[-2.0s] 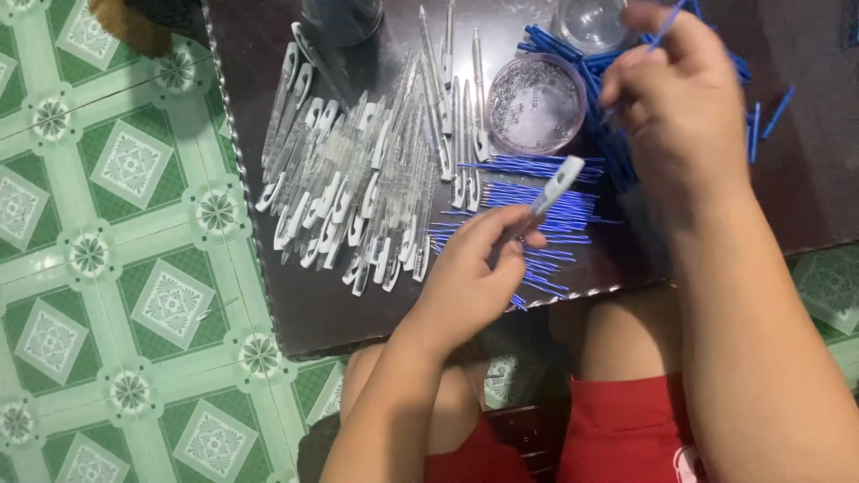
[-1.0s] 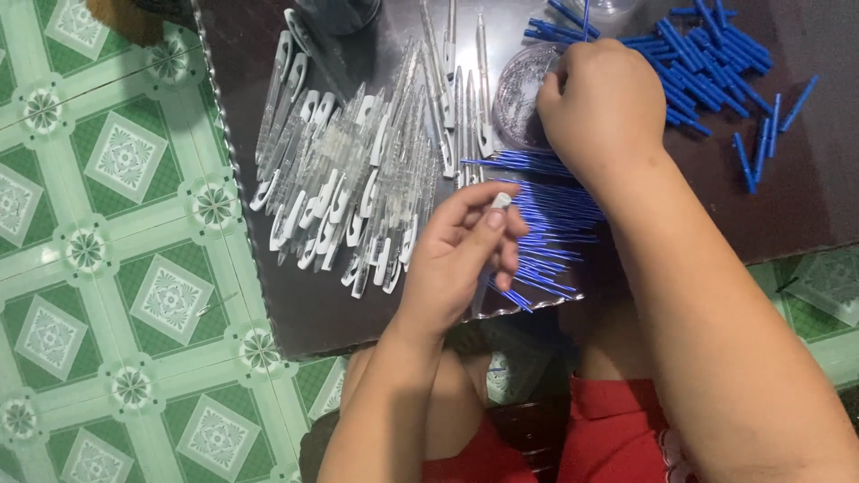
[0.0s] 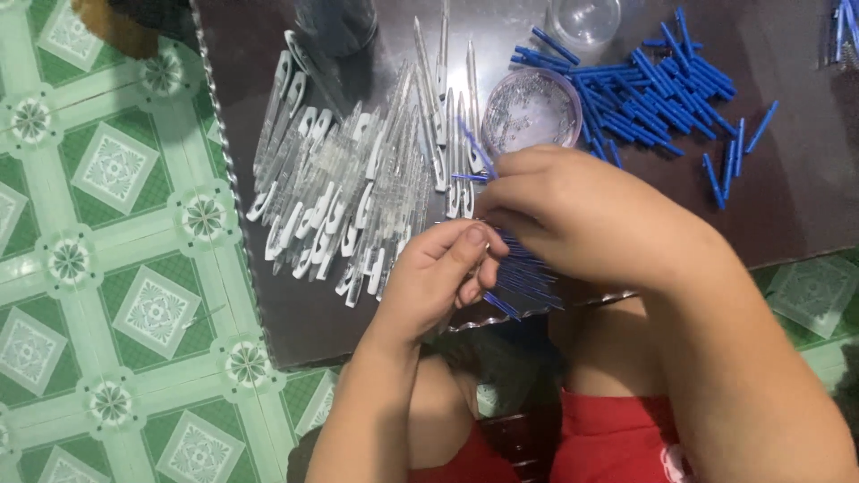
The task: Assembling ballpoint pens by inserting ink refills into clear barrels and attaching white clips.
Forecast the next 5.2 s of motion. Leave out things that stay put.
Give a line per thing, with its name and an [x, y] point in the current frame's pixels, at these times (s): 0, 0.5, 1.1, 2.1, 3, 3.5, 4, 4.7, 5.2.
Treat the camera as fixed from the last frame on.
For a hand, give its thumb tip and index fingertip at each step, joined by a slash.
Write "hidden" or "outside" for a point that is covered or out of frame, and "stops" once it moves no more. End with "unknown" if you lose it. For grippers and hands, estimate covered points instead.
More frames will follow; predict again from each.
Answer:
clear pen barrel with white clip: hidden hidden [487, 231] hidden hidden [466, 260] [463, 249] [484, 252] [502, 252]
thin blue ink refill: [475, 148] [513, 197] [599, 104] [560, 133] [470, 177] hidden hidden hidden hidden
blue plastic pen plunger: hidden hidden hidden hidden hidden hidden [665, 108] [521, 221] [527, 236]
left hand: [482, 231]/[501, 252] [497, 252]/[507, 266] [479, 235]/[498, 238] [482, 247]/[479, 242] [456, 246]/[453, 226] [472, 254]/[477, 196] [466, 246]/[484, 209] [495, 262]/[514, 222] [515, 263]/[534, 228]
right hand: [496, 221]/[505, 238] [522, 243]/[504, 247] [508, 190]/[508, 167] [491, 214]/[484, 195] [465, 310]/[420, 247] [624, 118]/[641, 93] [643, 96]/[644, 93] [564, 207]/[535, 203] [536, 238]/[539, 216]

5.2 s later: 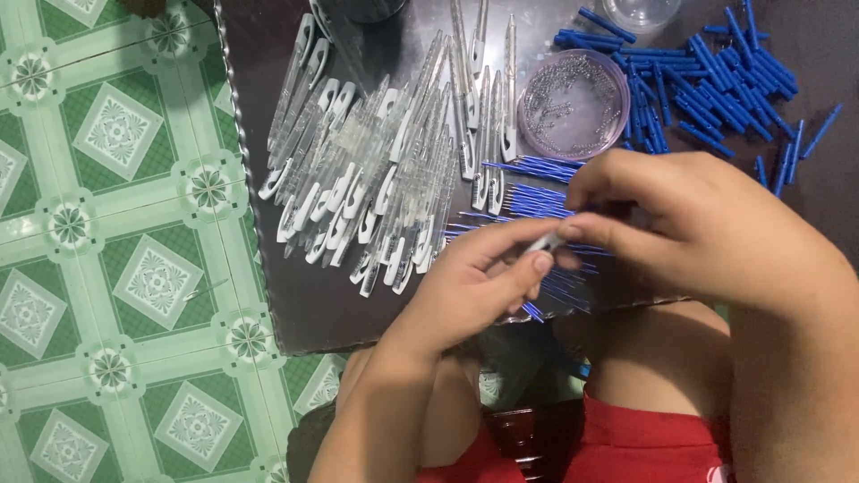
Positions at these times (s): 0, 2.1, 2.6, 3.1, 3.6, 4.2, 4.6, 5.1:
left hand: [549, 263]/[571, 226] [509, 251]/[538, 211] [510, 250]/[539, 212] [508, 240]/[535, 205] [410, 175]/[426, 151] [422, 191]/[419, 178] [439, 206]/[423, 185] [437, 193]/[422, 170]

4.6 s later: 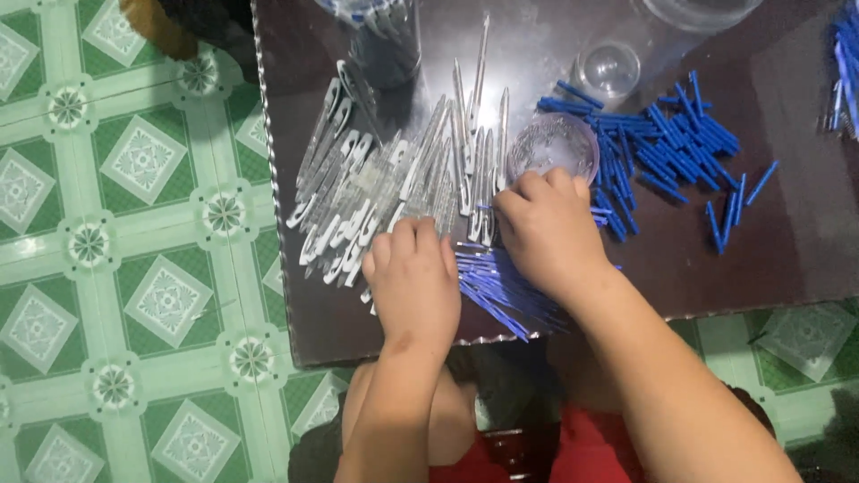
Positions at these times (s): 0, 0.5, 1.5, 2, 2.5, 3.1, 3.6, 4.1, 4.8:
left hand: [445, 243]/[432, 226] [443, 232]/[431, 213] [413, 232]/[422, 214] [436, 230]/[425, 196] [446, 228]/[442, 214] [452, 230]/[447, 216] [452, 233]/[448, 221] stops
right hand: [502, 219]/[503, 212] [556, 182]/[541, 158] [539, 183]/[537, 169] [545, 180]/[538, 168] [539, 173]/[538, 166] [497, 215]/[498, 202] [492, 227]/[494, 221] [532, 233]/[537, 222] [549, 222]/[554, 215]

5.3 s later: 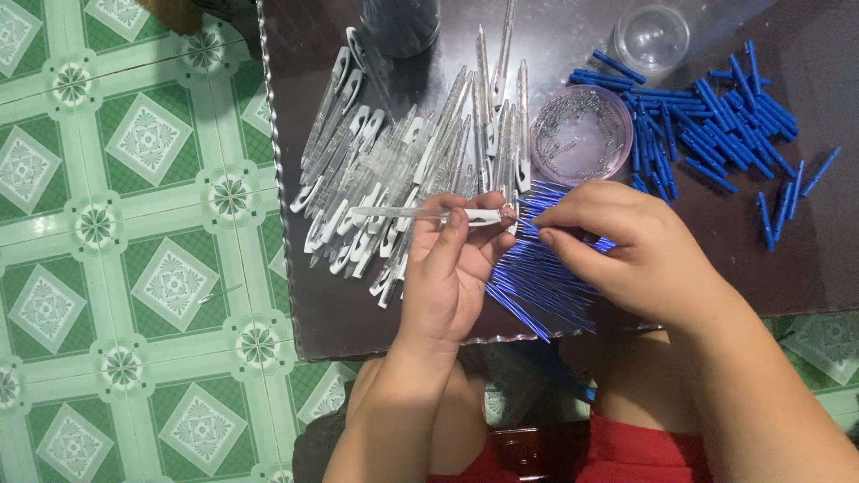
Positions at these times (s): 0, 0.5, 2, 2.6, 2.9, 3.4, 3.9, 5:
clear pen barrel with white clip: [429, 215] [442, 219] [480, 239] [486, 247] [476, 251] [477, 258] [490, 286] [421, 253]
thin blue ink refill: [534, 220] [526, 230] [470, 238] [471, 245] [460, 251] [464, 259] [477, 289] [413, 259]
left hand: [461, 214]/[459, 204] [491, 226]/[489, 216] [518, 244]/[524, 234] [526, 251]/[534, 240] [524, 255]/[534, 238] [529, 269]/[523, 246] [560, 295]/[549, 268] [463, 258]/[419, 208]
right hand: [544, 236]/[538, 228] [552, 245]/[531, 225] [601, 256]/[585, 235] [608, 264]/[576, 243] [603, 247]/[599, 237] [595, 240]/[589, 225] [590, 245]/[581, 221] [510, 184]/[508, 175]

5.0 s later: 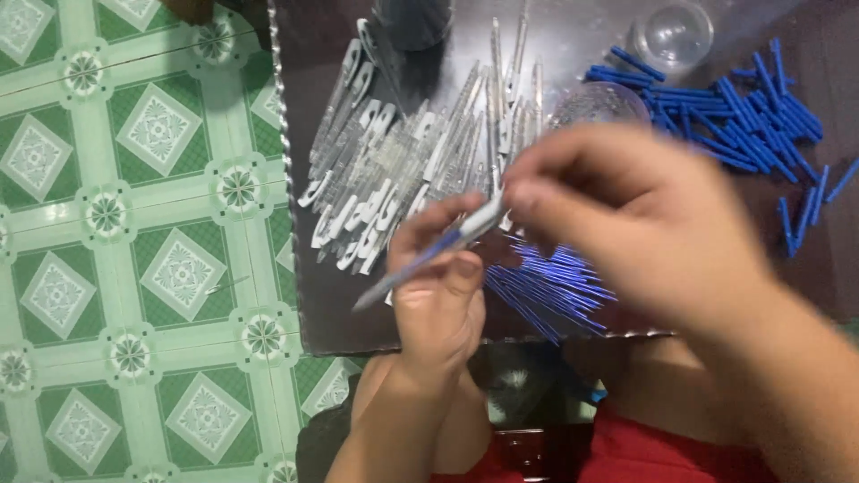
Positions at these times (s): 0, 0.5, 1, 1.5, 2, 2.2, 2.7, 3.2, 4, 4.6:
left hand: [475, 258]/[430, 205] [582, 316]/[594, 305] [529, 283]/[546, 239] [497, 237]/[498, 206] [460, 221]/[459, 204] [498, 226]/[473, 214] [489, 233]/[476, 214] [478, 232]/[475, 215] [483, 227]/[474, 209] [482, 230]/[474, 203]

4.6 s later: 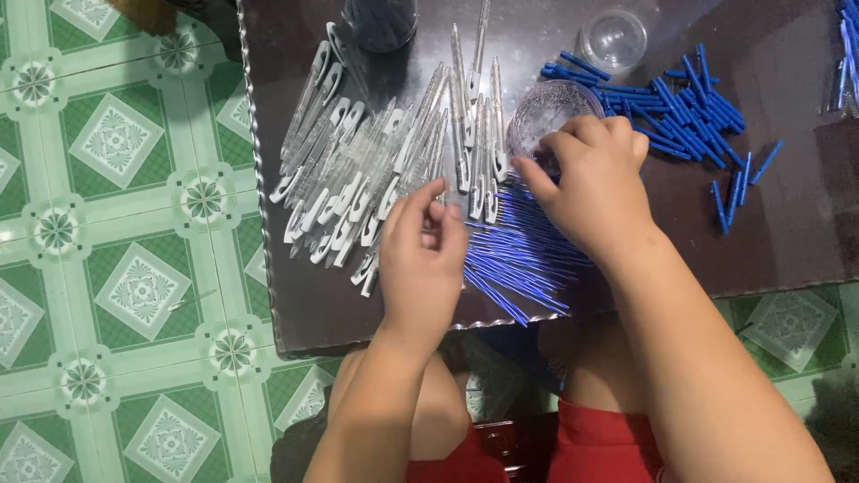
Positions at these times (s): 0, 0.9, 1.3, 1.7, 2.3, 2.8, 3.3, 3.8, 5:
clear pen barrel with white clip: [439, 181] [455, 206] [451, 199] [408, 189] [422, 196] [404, 202] [418, 197] [436, 205] hidden
small metal spring: hidden hidden hidden [499, 179] [494, 211] hidden hidden hidden hidden
left hand: [451, 214]/[443, 189] [450, 210]/[430, 168] [453, 208]/[440, 168] [445, 202]/[434, 178] [458, 208]/[442, 187] [447, 205]/[436, 186] [457, 209]/[450, 194] [471, 215]/[460, 201] unknown
right hand: [524, 163]/[545, 155] [576, 147]/[569, 129] [547, 163]/[533, 135] [507, 191]/[503, 178] [503, 218]/[497, 206] [523, 243]/[496, 228] [510, 242]/[495, 216] [517, 217]/[510, 210] [527, 241]/[566, 232]

